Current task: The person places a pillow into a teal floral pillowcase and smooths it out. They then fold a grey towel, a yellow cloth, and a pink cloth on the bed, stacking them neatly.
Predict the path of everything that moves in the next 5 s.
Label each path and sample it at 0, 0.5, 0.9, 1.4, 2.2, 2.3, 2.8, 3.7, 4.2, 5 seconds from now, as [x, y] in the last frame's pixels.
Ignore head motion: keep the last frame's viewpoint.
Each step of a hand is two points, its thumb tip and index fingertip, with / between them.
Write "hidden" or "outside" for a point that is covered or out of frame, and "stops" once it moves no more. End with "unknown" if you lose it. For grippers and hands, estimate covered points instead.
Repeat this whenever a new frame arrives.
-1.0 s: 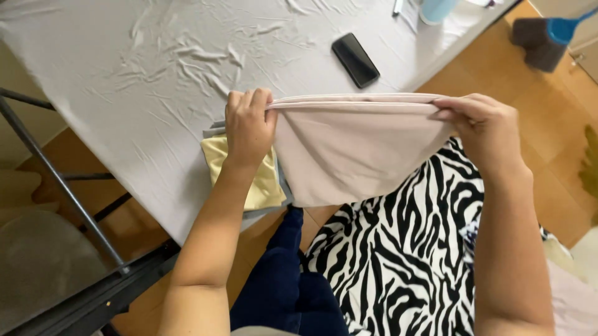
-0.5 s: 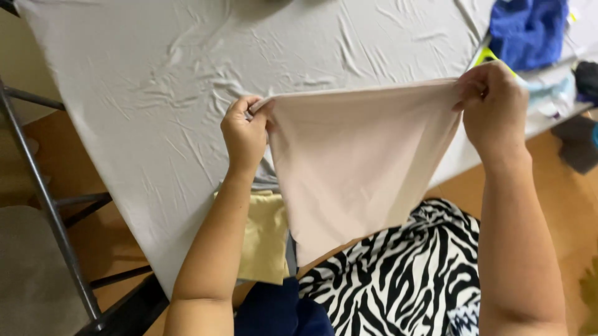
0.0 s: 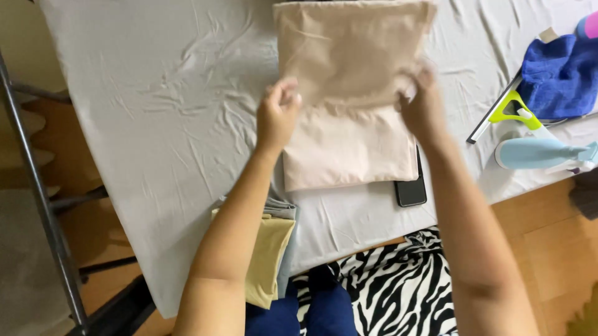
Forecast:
pale pink cloth: [353, 98] [350, 92] [356, 94] [375, 91] [382, 79] [382, 79] [380, 95] [413, 90] [406, 84] [396, 142]
left hand: [298, 99]/[292, 82] [312, 163]/[298, 142] [310, 165]/[304, 154] [318, 114]/[317, 107] [345, 105]/[337, 90] [349, 99]/[342, 84] [366, 88]/[358, 68] [423, 101]/[419, 83] [383, 116]/[371, 97] [387, 119]/[379, 98]
right hand: [398, 95]/[398, 74] [396, 156]/[417, 143] [395, 162]/[398, 167] [451, 125]/[448, 127] [377, 92]/[379, 76] [376, 83]/[380, 65] [393, 75]/[399, 60] [440, 120]/[447, 116] [419, 109]/[432, 107] [380, 150]/[382, 133]

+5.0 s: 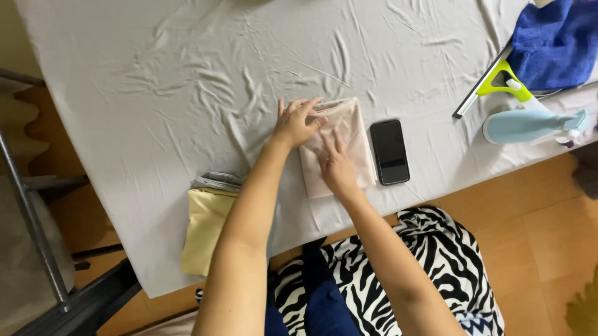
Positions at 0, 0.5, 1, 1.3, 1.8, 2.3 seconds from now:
pale pink cloth: [336, 147] [342, 154] [342, 157] [334, 150] [305, 188] [227, 210]
left hand: [326, 122]/[320, 97] [312, 111]/[313, 100] [325, 143]/[325, 132] [316, 162]/[297, 150] [284, 204]/[284, 195] [200, 228]/[190, 201]
right hand: [320, 156]/[322, 136] [331, 146]/[343, 123] [361, 156]/[371, 130] [352, 165]/[353, 148] [318, 207]/[324, 194] [250, 242]/[263, 226]

